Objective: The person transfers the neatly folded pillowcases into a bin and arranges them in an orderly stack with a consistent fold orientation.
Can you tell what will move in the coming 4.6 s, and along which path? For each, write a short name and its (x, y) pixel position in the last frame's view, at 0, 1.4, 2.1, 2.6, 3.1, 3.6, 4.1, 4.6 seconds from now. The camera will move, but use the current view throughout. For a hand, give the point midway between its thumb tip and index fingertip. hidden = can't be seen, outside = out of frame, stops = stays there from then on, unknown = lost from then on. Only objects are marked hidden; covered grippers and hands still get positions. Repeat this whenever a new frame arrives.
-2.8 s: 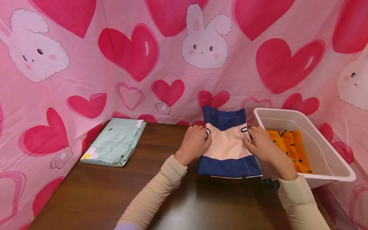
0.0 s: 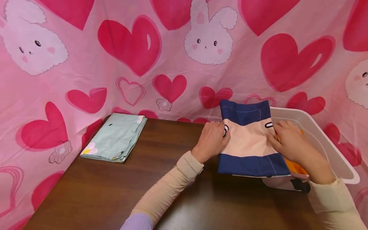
navy and peach folded pillowcase: (249, 139) (262, 137) (266, 135) (271, 134) (277, 133) (281, 132) (284, 131) (288, 131)
left hand: (227, 133) (237, 130) (242, 129) (246, 127) (253, 127) (257, 126) (262, 126) (267, 126)
right hand: (272, 138) (289, 138) (295, 134) (298, 133) (304, 131) (307, 128) (310, 127) (314, 125)

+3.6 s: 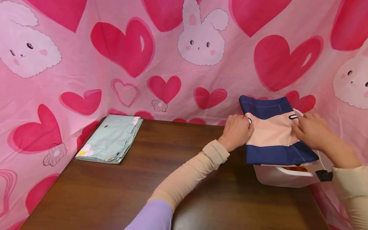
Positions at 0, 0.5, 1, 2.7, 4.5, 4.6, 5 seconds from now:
navy and peach folded pillowcase: (273, 131) (276, 130) (280, 130) (292, 135) hidden (287, 147) (287, 147)
left hand: (250, 125) (255, 125) (260, 125) (275, 129) (266, 129) (263, 129) (238, 133)
right hand: (299, 127) (302, 126) (305, 125) (313, 125) unknown

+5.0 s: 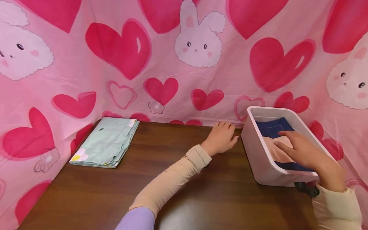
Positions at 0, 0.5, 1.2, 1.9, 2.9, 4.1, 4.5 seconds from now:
left hand: (235, 134) (199, 142) (171, 148) (156, 146) (122, 144) (87, 143) (92, 146)
right hand: (278, 140) (231, 150) (197, 159) (176, 160) (139, 154) (125, 156) (128, 155)

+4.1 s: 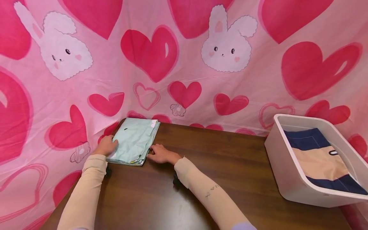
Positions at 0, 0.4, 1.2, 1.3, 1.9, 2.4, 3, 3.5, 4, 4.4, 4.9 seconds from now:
mint green floral folded pillowcase: (134, 141) (136, 142) (142, 147) (141, 147) (145, 151) (147, 150) (148, 151) (150, 148) (152, 147) (155, 148) (159, 148)
left hand: (113, 140) (118, 143) (128, 147) (129, 148) (131, 152) (132, 151) (132, 152) (133, 149) (135, 148) (138, 150) (140, 150)
right hand: (147, 155) (150, 155) (153, 147) (153, 146) (155, 154) (160, 152) (161, 151) (163, 150) (165, 148) (169, 149) (173, 149)

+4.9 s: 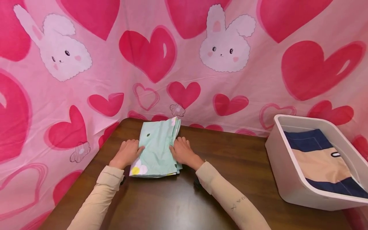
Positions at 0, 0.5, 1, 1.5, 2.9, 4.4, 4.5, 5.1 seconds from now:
mint green floral folded pillowcase: (157, 148) (162, 149) (168, 148) (172, 149) (178, 150) (186, 151) (187, 151) (192, 150)
left hand: (139, 150) (144, 150) (151, 149) (155, 148) (161, 150) (170, 150) (171, 150) (175, 150)
right hand: (171, 150) (178, 151) (183, 151) (187, 151) (193, 152) (201, 152) (202, 151) (209, 152)

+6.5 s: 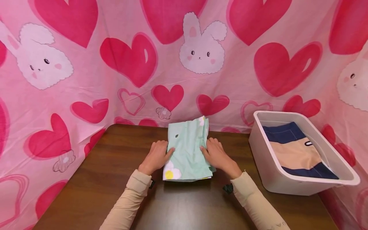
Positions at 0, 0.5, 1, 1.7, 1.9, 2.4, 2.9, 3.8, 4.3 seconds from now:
mint green floral folded pillowcase: (187, 150) (192, 152) (196, 153) (202, 152) (203, 151) (207, 149) (210, 149) (215, 148) (217, 147)
left hand: (170, 152) (175, 153) (179, 154) (184, 153) (186, 153) (189, 150) (193, 149) (197, 148) (199, 147)
right hand: (203, 151) (208, 153) (213, 153) (219, 153) (220, 152) (224, 150) (227, 149) (232, 147) (236, 146)

